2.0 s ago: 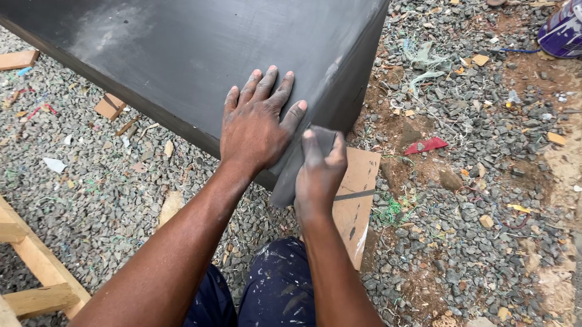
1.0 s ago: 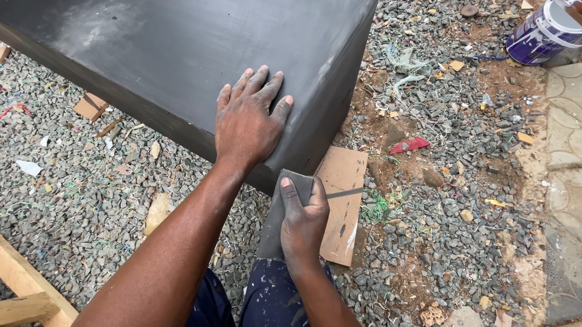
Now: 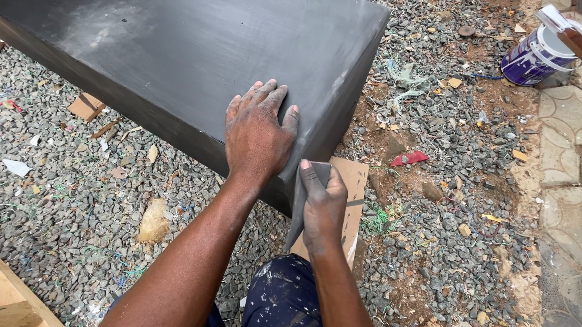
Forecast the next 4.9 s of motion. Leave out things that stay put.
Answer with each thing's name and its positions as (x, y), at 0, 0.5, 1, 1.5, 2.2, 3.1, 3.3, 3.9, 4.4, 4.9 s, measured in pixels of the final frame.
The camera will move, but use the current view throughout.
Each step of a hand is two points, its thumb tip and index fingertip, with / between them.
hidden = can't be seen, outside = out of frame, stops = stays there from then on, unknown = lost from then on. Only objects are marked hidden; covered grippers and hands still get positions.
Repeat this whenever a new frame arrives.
folded dark gray sandpaper: (301, 202) (294, 199) (286, 207) (283, 214) (292, 192) (287, 191) (315, 209) (300, 199) (303, 193) (306, 194)
left hand: (295, 107)/(285, 89) (295, 108)/(284, 88) (294, 107)/(281, 86) (294, 107)/(280, 87) (292, 107)/(278, 86) (261, 101)/(266, 88) (269, 98)/(275, 96) (248, 134)/(198, 135) (256, 151)/(246, 167) (266, 156)/(248, 168)
right hand: (304, 158)/(306, 170) (299, 159)/(299, 168) (295, 167)/(293, 175) (295, 172)/(293, 183) (311, 152)/(309, 161) (292, 161)/(296, 169) (318, 173)/(322, 179) (308, 176)/(306, 180) (294, 179)/(296, 177) (296, 182)/(298, 177)

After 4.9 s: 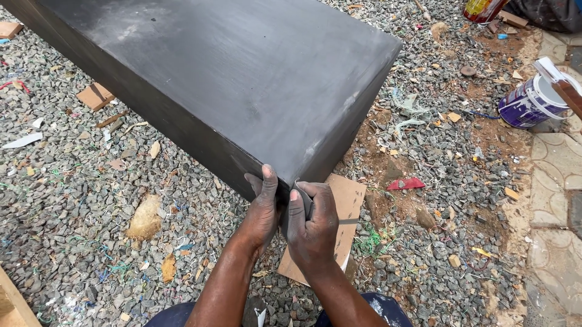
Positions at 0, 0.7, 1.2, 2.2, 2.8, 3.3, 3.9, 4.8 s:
folded dark gray sandpaper: (305, 205) (309, 205) (314, 197) (313, 203) (300, 204) (318, 197) (303, 199) (318, 184)
left hand: (272, 163)/(250, 174) (265, 169)/(247, 178) (269, 168)/(251, 174) (289, 167)/(255, 170) (291, 164)/(256, 170) (297, 163)/(258, 168) stops
right hand: (297, 192)/(299, 187) (299, 194)/(300, 189) (304, 184)/(303, 179) (303, 186)/(305, 180) (311, 182)/(311, 174) (310, 180)/(307, 175) (313, 179)/(313, 172) (334, 154)/(335, 147)

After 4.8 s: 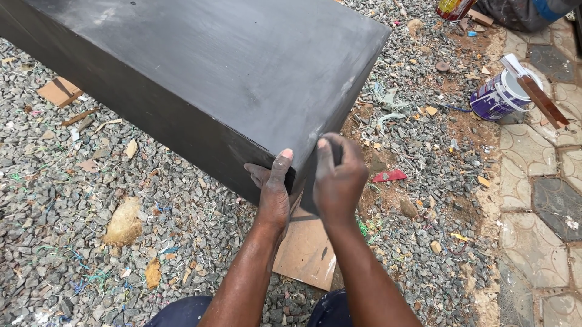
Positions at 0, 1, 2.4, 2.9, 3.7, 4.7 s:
folded dark gray sandpaper: (311, 177) (303, 208) (298, 249) (324, 283) (314, 271) (299, 189)
tan board with dark stripe: (309, 238) (309, 238) (309, 238) (318, 227) (306, 206) (295, 224)
large black painted wooden box: (209, 62) (209, 62) (257, 155) (250, 149) (236, 117) (206, 66)
left hand: (288, 154)/(248, 164) (249, 181)/(248, 196) (247, 201)/(270, 207) (244, 199)/(264, 202) (240, 197)/(245, 208) (239, 147)/(214, 156)
right hand: (327, 147)/(327, 139) (305, 182)/(306, 186) (303, 221)/(311, 214) (311, 247)/(340, 249) (304, 229)/(312, 218) (319, 157)/(318, 148)

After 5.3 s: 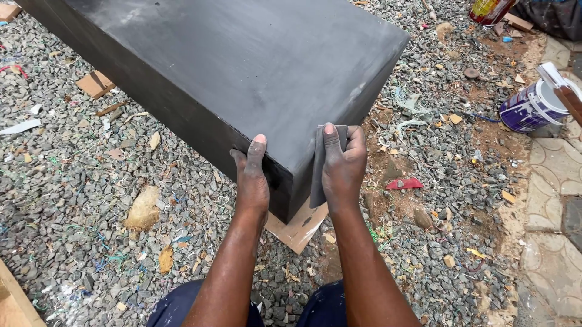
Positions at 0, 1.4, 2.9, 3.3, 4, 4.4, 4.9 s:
folded dark gray sandpaper: (320, 165) (310, 179) (301, 193) (290, 204) (289, 206) (294, 199) (303, 193)
left hand: (261, 139)/(232, 151) (303, 147)/(251, 158) (302, 147)/(255, 162) (304, 148)/(255, 161) (303, 142)/(255, 157) (295, 143)/(251, 161) (296, 146)/(252, 161)
right hand: (323, 123)/(328, 137) (327, 141)/(328, 149) (310, 152)/(316, 157) (306, 159)/(313, 164) (301, 164)/(307, 168) (296, 156)/(305, 164) (311, 161)/(316, 170)

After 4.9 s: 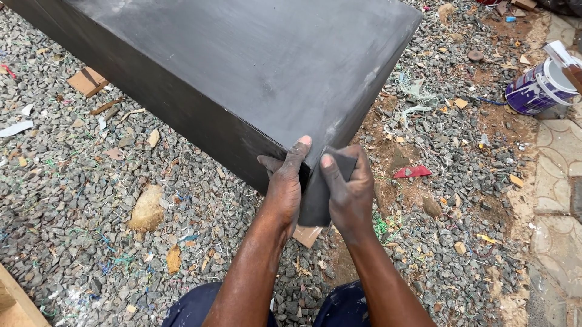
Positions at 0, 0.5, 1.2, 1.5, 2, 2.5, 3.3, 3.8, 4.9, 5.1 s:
folded dark gray sandpaper: (318, 189) (323, 193) (322, 199) (310, 207) (308, 200) (312, 197) (307, 208) (311, 200) (322, 182) (326, 184)
right hand: (326, 155)/(330, 165) (332, 154)/(334, 156) (322, 154)/(326, 159) (328, 159)/(329, 164) (329, 157)/(331, 159) (333, 153)/(334, 155) (324, 160)/(325, 162) (330, 156)/(331, 156) (314, 173)/(320, 168) (316, 176)/(320, 174)

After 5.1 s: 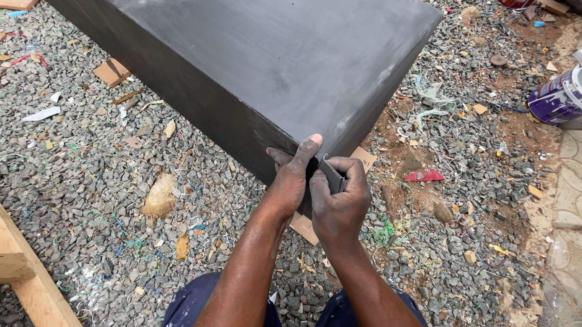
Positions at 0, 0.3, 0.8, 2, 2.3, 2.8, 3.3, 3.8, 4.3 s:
folded dark gray sandpaper: (332, 179) (331, 178) (329, 179) (333, 179) (341, 170) (335, 172) (330, 165) (325, 154) (347, 129)
left hand: (321, 138)/(270, 150) (321, 137)/(270, 150) (320, 137)/(271, 149) (317, 139)/(269, 149) (318, 138)/(269, 150) (333, 151)/(306, 114) (358, 93)/(360, 80) (351, 86)/(342, 65) (348, 84)/(336, 63)
right hand: (322, 170)/(326, 169) (323, 167)/(326, 170) (324, 167)/(325, 166) (324, 173)/(327, 172) (332, 165)/(334, 163) (349, 146)/(352, 140) (349, 138)/(347, 143) (359, 120)/(359, 126) (385, 98)/(392, 99)

